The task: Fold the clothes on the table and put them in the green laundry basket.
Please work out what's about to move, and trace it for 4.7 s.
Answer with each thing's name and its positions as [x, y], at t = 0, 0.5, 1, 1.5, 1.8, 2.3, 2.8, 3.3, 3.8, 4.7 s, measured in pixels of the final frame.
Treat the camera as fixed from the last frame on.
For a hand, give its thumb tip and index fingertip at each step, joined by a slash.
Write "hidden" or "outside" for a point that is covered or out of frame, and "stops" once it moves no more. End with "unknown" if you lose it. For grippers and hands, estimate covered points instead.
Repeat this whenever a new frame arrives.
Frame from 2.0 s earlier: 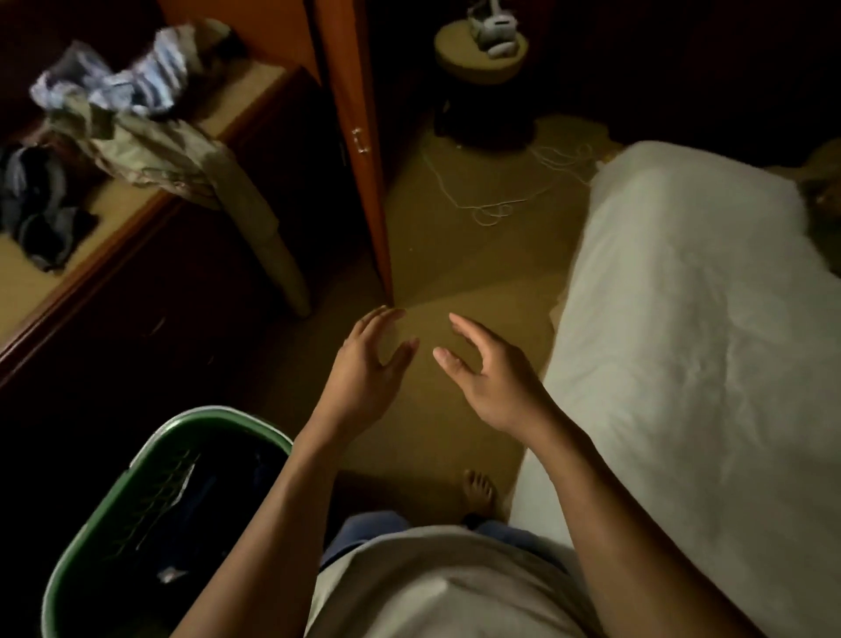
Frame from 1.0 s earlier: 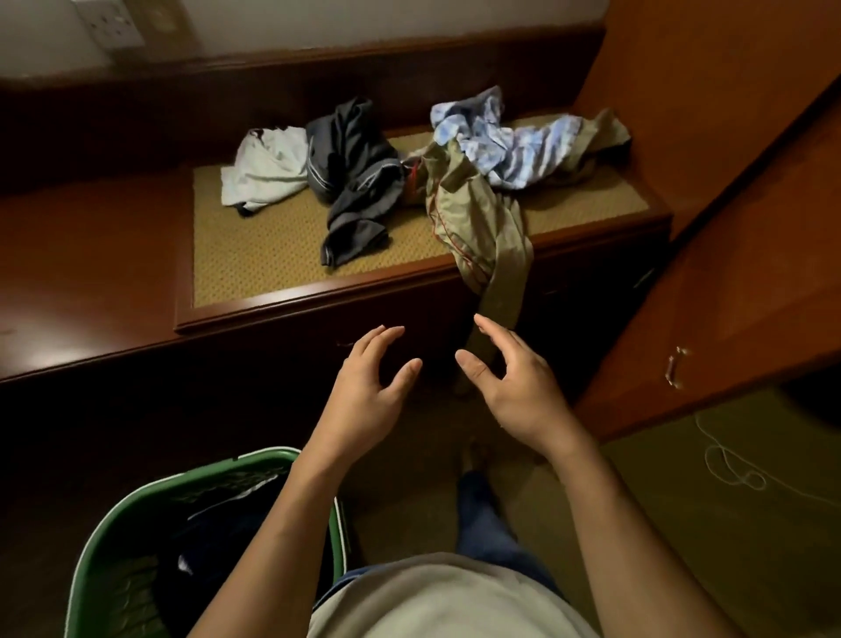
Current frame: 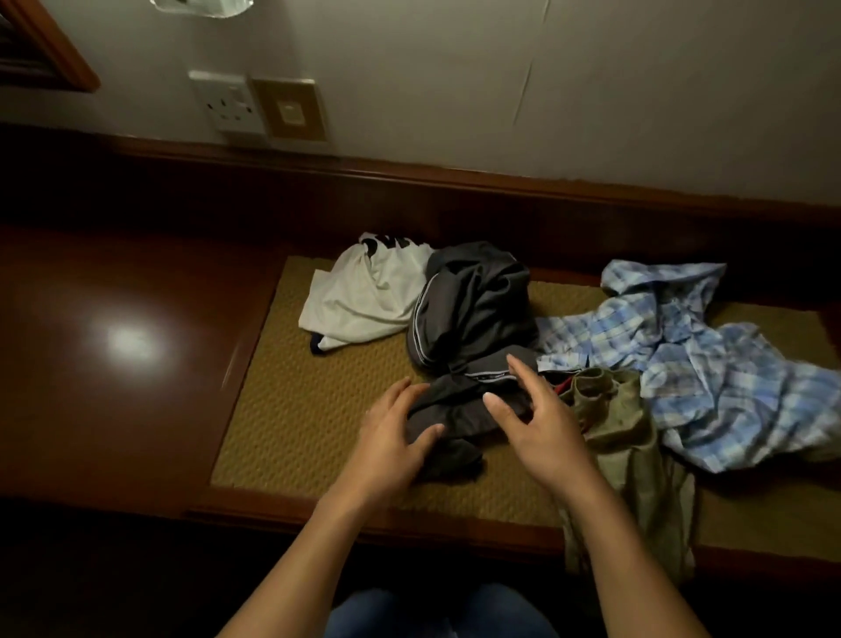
dark gray garment with striped trim: [468, 335] [465, 335] [439, 355] [436, 390] [436, 386] [418, 415] [394, 427] [377, 420] [336, 485] outside
left hand: [441, 425]/[429, 384] [457, 436]/[455, 387] [400, 398]/[389, 394] [447, 387]/[434, 356] [442, 395]/[440, 364] [400, 416]/[383, 397] [377, 443]/[364, 429] [358, 483]/[348, 442] [308, 553]/[286, 509] outside
right hand: [486, 396]/[506, 353] [482, 298]/[500, 244] [480, 367]/[464, 334] [458, 400]/[457, 382] [468, 325]/[489, 283] [426, 391]/[420, 371] [374, 481]/[383, 380] [372, 473]/[360, 396] [330, 538]/[332, 479] outside

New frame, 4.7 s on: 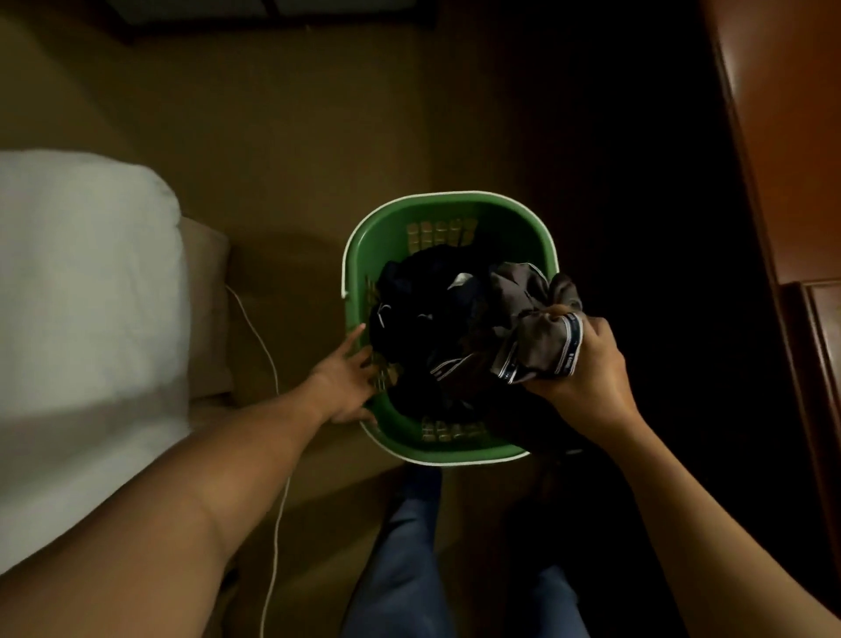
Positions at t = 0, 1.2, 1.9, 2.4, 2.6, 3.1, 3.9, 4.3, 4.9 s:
dark gray garment with striped trim: [528, 335] [482, 369] stops
left hand: [376, 420]/[386, 385] [488, 368]/[481, 325] outside outside outside outside outside outside outside
right hand: [516, 381]/[548, 312] [535, 353]/[570, 296] outside outside outside outside outside outside outside

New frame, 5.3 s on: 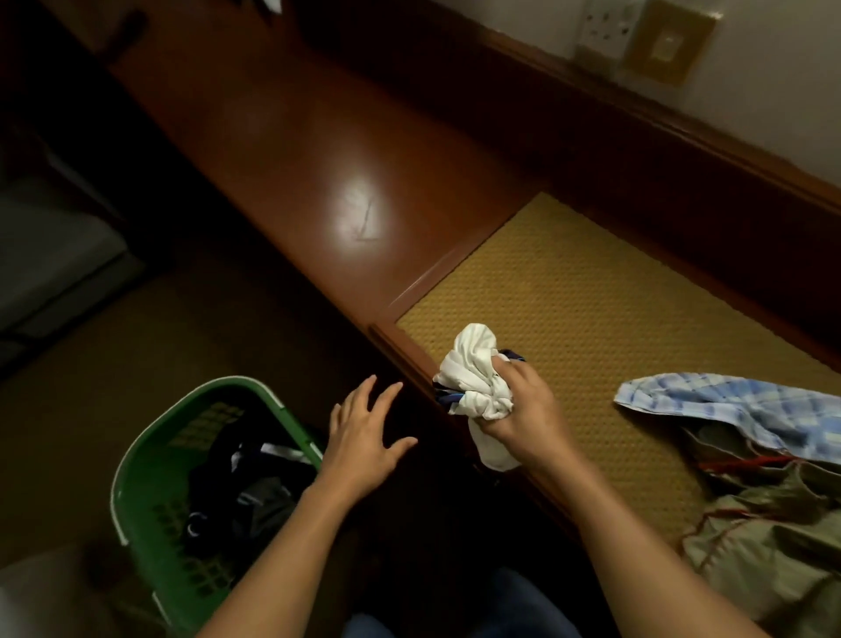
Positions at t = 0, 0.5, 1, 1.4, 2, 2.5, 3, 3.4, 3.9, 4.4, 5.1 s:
white jersey with navy trim: [477, 381] [291, 443] [237, 480] [245, 527] [259, 480] [259, 480] [259, 480] hidden hidden hidden hidden
khaki trousers with red piping: [769, 533] [769, 533] [769, 533] [769, 533] [769, 533] [769, 533] [769, 533] [769, 533] [736, 578] [689, 515] [659, 460]
left hand: [415, 437]/[398, 379] [232, 552]/[222, 494] [178, 635]/[194, 586] [182, 634]/[195, 584] [188, 566]/[183, 521] [335, 459]/[334, 394] [670, 486]/[680, 412] [741, 483]/[766, 414] [704, 500]/[763, 439] [649, 482]/[714, 461] [703, 458]/[726, 387]
right hand: [476, 421]/[487, 364] [244, 492]/[259, 427] [189, 531]/[194, 472] [229, 594]/[220, 553] [203, 518]/[213, 462] [396, 453]/[430, 390] [789, 497]/outside outside [755, 571]/[797, 530] [680, 526]/[708, 474] [680, 481]/[699, 453]

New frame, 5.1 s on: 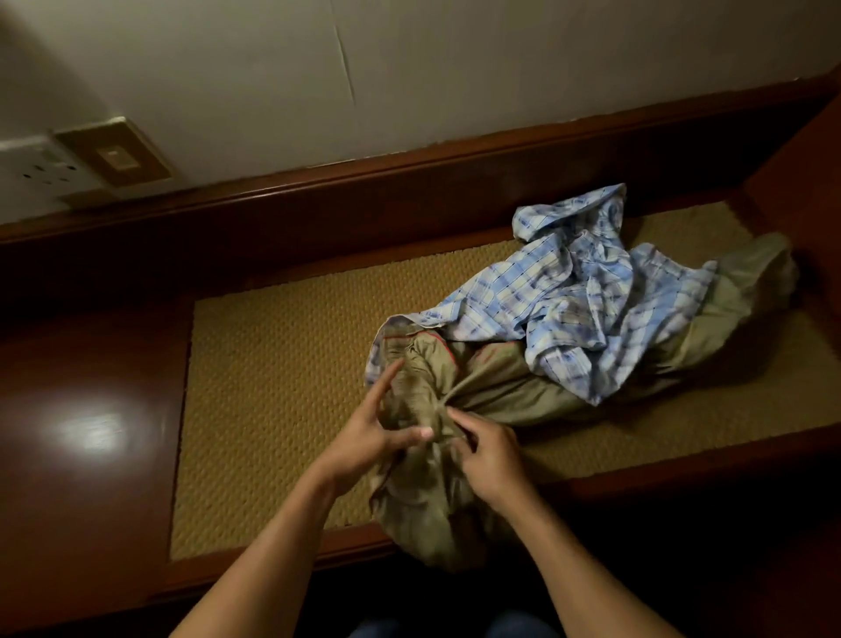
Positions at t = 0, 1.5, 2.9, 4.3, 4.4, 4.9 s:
khaki trousers with red piping: [453, 414] [378, 385] [378, 396] [343, 401] [324, 394] [297, 385]
left hand: [434, 437]/[409, 361] [328, 400]/[290, 330] [370, 430]/[348, 367] [323, 394]/[321, 356] [305, 384]/[311, 357] [240, 360]/[218, 332]
right hand: [457, 442]/[448, 408] [417, 394]/[414, 378] [414, 410]/[394, 381] [380, 412]/[362, 386] [368, 380]/[344, 341] [300, 390]/[284, 332]

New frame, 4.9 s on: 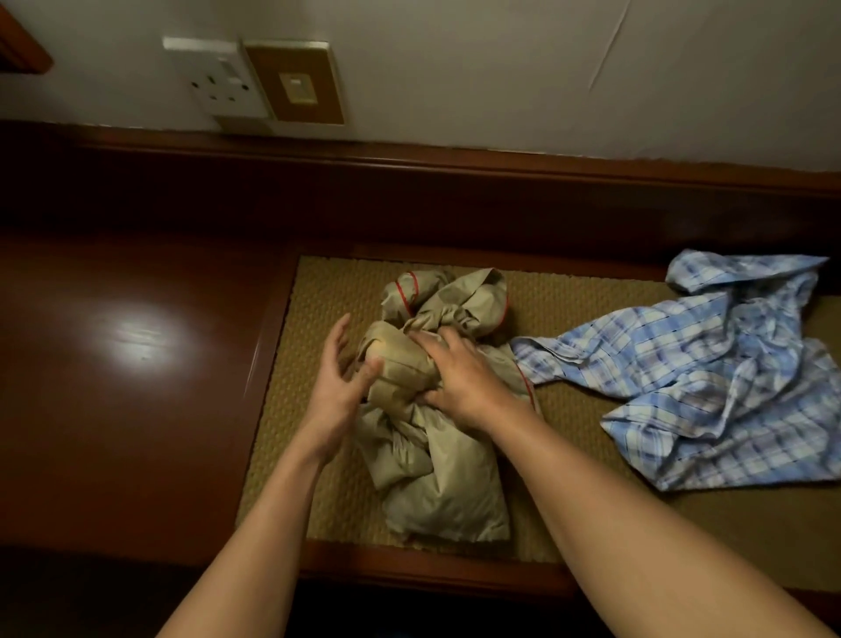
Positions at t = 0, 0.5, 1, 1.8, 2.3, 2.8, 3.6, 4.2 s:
khaki trousers with red piping: [434, 401] [443, 410] [439, 422] [417, 477] outside outside outside outside
left hand: [388, 361]/[352, 313] [418, 404]/[396, 342] [406, 398]/[392, 352] [371, 569]/[311, 498] outside outside outside outside
right hand: [416, 398]/[412, 328] [403, 379]/[391, 277] [421, 481]/[394, 361] [426, 486]/[393, 429] outside outside outside outside

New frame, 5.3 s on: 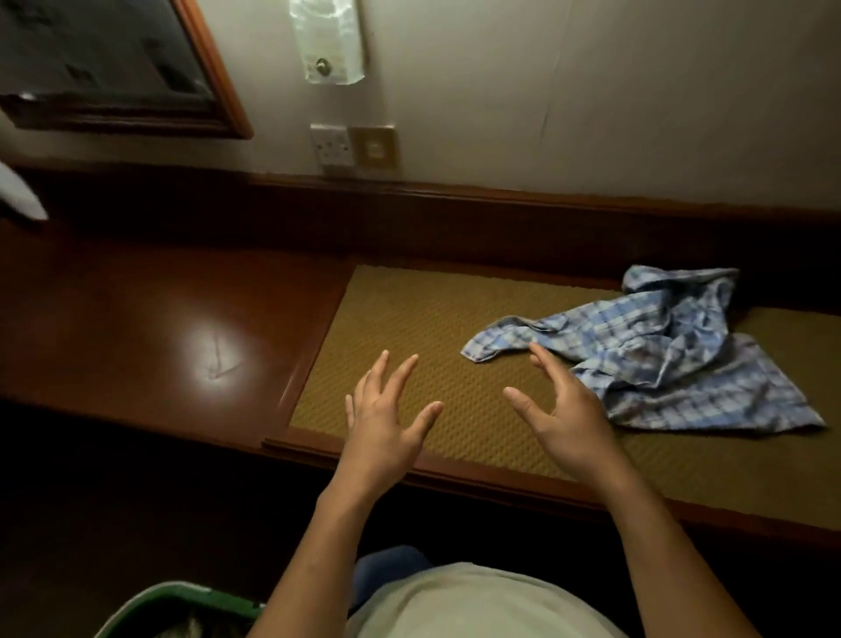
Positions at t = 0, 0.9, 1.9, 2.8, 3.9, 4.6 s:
blue plaid shirt: [664, 353] [664, 353] [631, 355] [637, 354] [621, 374] [447, 441]
left hand: [439, 403]/[416, 353] [609, 327]/[592, 294] [579, 345]/[581, 335] [640, 338]/[652, 322] [617, 386]/[615, 344] [406, 499]/[378, 431]
right hand: [507, 388]/[532, 338] [688, 339]/[722, 321] [669, 328]/[664, 312] [654, 339]/[677, 302] [633, 403]/[626, 349] [483, 460]/[467, 412]

